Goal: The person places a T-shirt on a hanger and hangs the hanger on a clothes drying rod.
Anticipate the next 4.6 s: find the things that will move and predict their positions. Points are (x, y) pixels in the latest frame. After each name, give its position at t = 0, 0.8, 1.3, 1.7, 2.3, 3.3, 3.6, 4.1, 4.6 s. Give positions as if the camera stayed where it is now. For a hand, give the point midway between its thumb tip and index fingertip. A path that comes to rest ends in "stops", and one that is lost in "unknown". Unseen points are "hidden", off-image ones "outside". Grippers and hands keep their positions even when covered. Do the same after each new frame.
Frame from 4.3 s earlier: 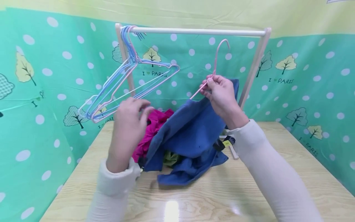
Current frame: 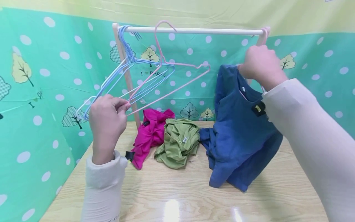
pink hanger: (164, 77) (159, 96) (156, 99) (155, 96) (156, 97) (158, 99) (158, 98) (161, 95) (163, 94)
left hand: (124, 103) (114, 112) (112, 114) (112, 114) (112, 114) (119, 108) (117, 106) (117, 103) (119, 103)

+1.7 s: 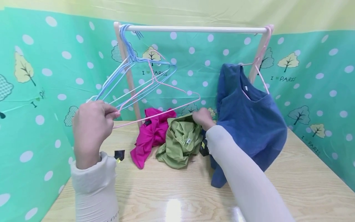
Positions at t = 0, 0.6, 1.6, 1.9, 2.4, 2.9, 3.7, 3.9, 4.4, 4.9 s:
pink hanger: (157, 96) (158, 96) (160, 98) (160, 97) (163, 94) (165, 93) (176, 104) (177, 103) (176, 102) (173, 100)
left hand: (114, 114) (114, 114) (121, 108) (119, 106) (119, 102) (121, 103) (128, 117) (128, 118) (125, 116) (120, 112)
right hand: (195, 116) (206, 101) (194, 98) (194, 96) (191, 98) (188, 94) (190, 99) (191, 100) (193, 100) (195, 97)

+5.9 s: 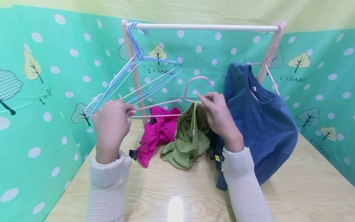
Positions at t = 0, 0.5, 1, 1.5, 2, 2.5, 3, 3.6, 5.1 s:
pink hanger: (184, 103) (185, 104) (183, 99) (186, 99) (193, 100) (202, 93) (207, 91) (216, 90) (211, 99)
olive green T-shirt: (189, 139) (190, 138) (189, 137) (189, 138) (188, 137) (192, 136) (197, 132) (194, 132) (177, 131)
left hand: (130, 111) (132, 112) (131, 109) (135, 112) (145, 109) (182, 124) (188, 141) (178, 139) (156, 116)
right hand: (198, 100) (208, 97) (204, 98) (203, 99) (198, 97) (207, 94) (215, 92) (222, 93) (212, 103)

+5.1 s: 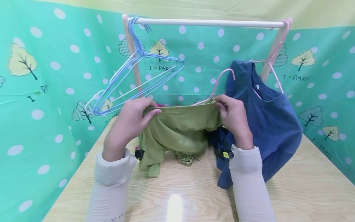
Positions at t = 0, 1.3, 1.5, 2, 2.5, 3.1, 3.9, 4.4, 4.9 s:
pink hanger: (213, 97) (213, 94) (211, 93) (203, 93) (206, 92) (196, 94) (195, 94) (188, 96) (178, 92)
left hand: (157, 114) (132, 96) (139, 103) (149, 106) (152, 103) (157, 104) (158, 103) (160, 104) (153, 100)
right hand: (214, 101) (215, 98) (213, 97) (205, 96) (206, 95) (198, 98) (197, 98) (189, 101) (197, 96)

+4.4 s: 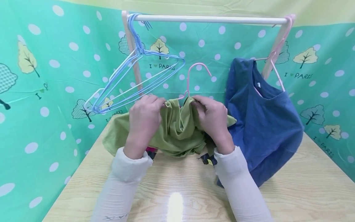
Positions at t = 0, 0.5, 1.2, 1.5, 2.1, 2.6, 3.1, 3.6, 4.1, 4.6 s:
pink hanger: (188, 94) (178, 91) (166, 83) (163, 82) (173, 87) (181, 93) (195, 88) (202, 87) stops
olive green T-shirt: (175, 128) (173, 128) (171, 127) (170, 125) (172, 127) (173, 130) (171, 124) stops
left hand: (160, 102) (153, 98) (139, 95) (137, 94) (148, 97) (157, 102) (145, 103) (132, 101) (128, 101) (131, 100)
right hand: (190, 99) (197, 95) (220, 92) (226, 93) (217, 90) (195, 99) (206, 95) (211, 95) (216, 94) (215, 93)

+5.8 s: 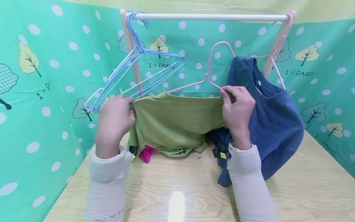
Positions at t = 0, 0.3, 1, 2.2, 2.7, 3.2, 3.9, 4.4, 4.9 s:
pink hanger: (208, 81) (198, 85) (178, 86) (154, 75) (161, 77) (177, 82) (193, 93) (192, 97) (192, 100)
olive green T-shirt: (176, 122) (178, 125) (176, 127) (173, 118) (171, 119) (176, 123) (182, 129) (183, 133) (183, 135)
left hand: (131, 108) (148, 104) (148, 97) (125, 87) (131, 90) (149, 97) (169, 108) (171, 116) (172, 119)
right hand: (221, 87) (213, 89) (203, 92) (231, 86) (226, 88) (206, 90) (190, 96) (187, 98) (185, 102)

